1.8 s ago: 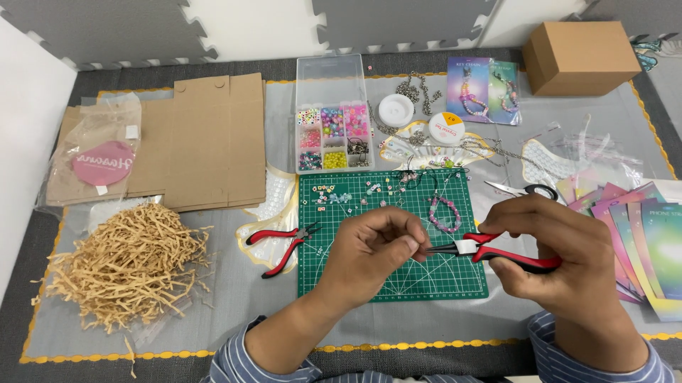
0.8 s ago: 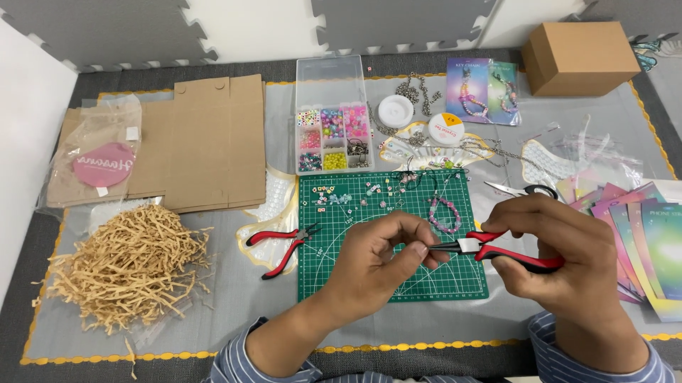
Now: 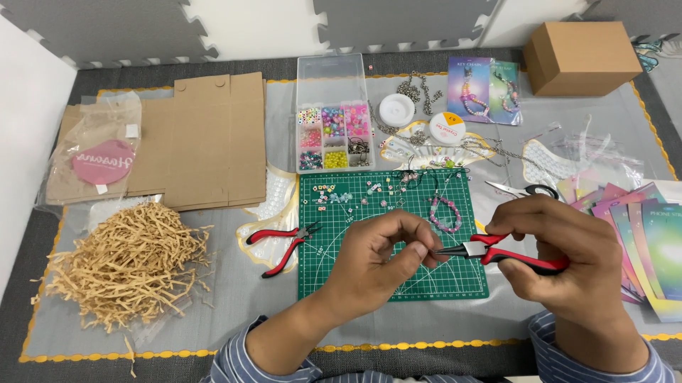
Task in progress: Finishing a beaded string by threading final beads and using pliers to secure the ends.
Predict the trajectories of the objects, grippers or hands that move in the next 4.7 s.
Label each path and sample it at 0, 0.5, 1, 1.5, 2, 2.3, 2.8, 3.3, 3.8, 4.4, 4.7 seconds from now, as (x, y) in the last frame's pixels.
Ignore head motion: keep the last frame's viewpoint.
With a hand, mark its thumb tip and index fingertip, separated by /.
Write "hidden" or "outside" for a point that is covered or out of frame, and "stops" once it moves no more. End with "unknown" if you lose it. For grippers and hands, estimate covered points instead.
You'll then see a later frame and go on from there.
colorful beaded string: hidden hidden (431, 244) (428, 247) (428, 250) (426, 252) (420, 254) (417, 266) (426, 249) stops
left hand: (425, 246)/(432, 247) (430, 246)/(441, 236) (425, 244)/(434, 232) (433, 256)/(431, 241) (424, 249)/(439, 248) (424, 249)/(437, 248) (419, 248)/(432, 243) stops

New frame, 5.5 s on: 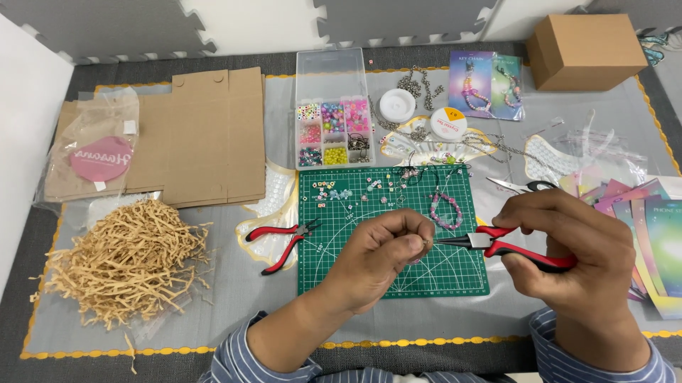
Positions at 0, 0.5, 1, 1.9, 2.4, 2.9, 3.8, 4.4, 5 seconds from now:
red-handled round-nose pliers: (497, 242) (494, 244) (495, 243) (504, 241) (497, 241) (494, 246) (502, 228) (443, 263) (436, 257)
left hand: (420, 242)/(431, 243) (418, 238)/(428, 244) (419, 241)/(429, 239) (436, 255)/(436, 256) (436, 261)/(433, 257) (426, 255)/(423, 258) (432, 248)/(433, 251) (433, 256)/(436, 258) (430, 252)/(432, 249)
right hand: (500, 249)/(503, 224) (497, 250)/(499, 229) (498, 250)/(500, 225) (506, 249)/(510, 222) (499, 248)/(503, 223) (496, 249)/(500, 230) (510, 236)/(502, 210) (434, 270)/(433, 247) (457, 255)/(455, 234)

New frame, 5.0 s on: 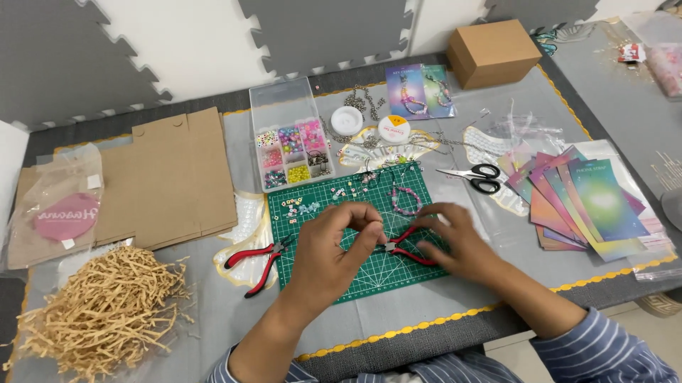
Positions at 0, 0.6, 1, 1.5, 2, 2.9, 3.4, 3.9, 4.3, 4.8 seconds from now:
black-handled scissors: (472, 176) (469, 175) (445, 166) (462, 165) (398, 184) (404, 226) (404, 231) (407, 232) (410, 235) (414, 235)
left hand: (380, 226)/(382, 224) (375, 246)/(380, 247) (352, 217)/(355, 217) (353, 208)/(355, 209) (346, 207)/(350, 208) (346, 216)/(340, 219) (352, 222)/(347, 221) (352, 222)/(347, 224) (357, 231)/(349, 234) (358, 227)/(352, 227)
right hand: (421, 239)/(415, 221) (482, 194)/(471, 169) (464, 173)/(441, 169) (494, 180)/(464, 179) (444, 214)/(383, 179) (439, 259)/(424, 225) (437, 271)/(423, 232) (436, 272)/(426, 232) (444, 268)/(431, 236) (439, 270)/(432, 236)

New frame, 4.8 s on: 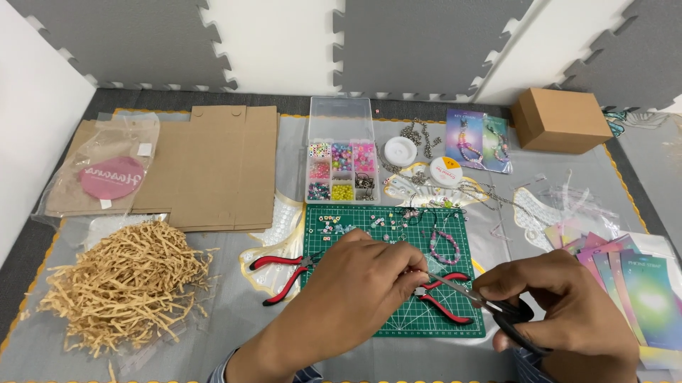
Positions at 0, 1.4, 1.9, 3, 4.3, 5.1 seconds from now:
black-handled scissors: (486, 303) (497, 260) (495, 268) hidden (502, 265) (502, 265)
colorful beaded string: hidden (420, 281) hidden hidden (440, 269) (405, 256)
left hand: (427, 278)/(417, 275) (458, 281)/(458, 278) (452, 256)/(451, 253) (472, 267)/(467, 261) (453, 255)/(445, 245) (375, 243)/(375, 236)
right hand: (489, 340)/(489, 301) (504, 269)/(504, 262) (504, 263)/(495, 253) (473, 257)/(474, 265) (452, 237)/(447, 245) (429, 274)/(411, 264)

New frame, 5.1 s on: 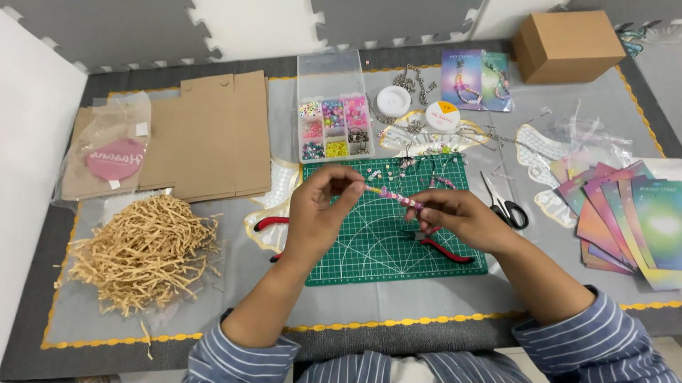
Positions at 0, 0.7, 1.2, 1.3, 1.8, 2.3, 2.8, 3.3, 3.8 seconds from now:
red-handled round-nose pliers: (435, 240) (435, 240) (439, 235) (447, 225) (453, 218) stops
colorful beaded string: (396, 198) (379, 252) (385, 250) (385, 250) (385, 250) (384, 249) (390, 251) stops
left hand: (361, 184)/(362, 178) (341, 251)/(345, 247) (333, 250)/(344, 242) (333, 247)/(342, 242) (328, 253)/(339, 236) (334, 248)/(345, 235) (304, 228)/(311, 224) (334, 236)/(339, 232) (406, 218)/(408, 216)
right hand: (423, 214)/(406, 207) (416, 255)/(410, 251) (447, 257)/(448, 215) (454, 252)/(460, 209) (438, 252)/(439, 247) (436, 244)/(438, 242) (504, 220)/(502, 217) (467, 232)/(466, 236) (450, 246)/(462, 217)

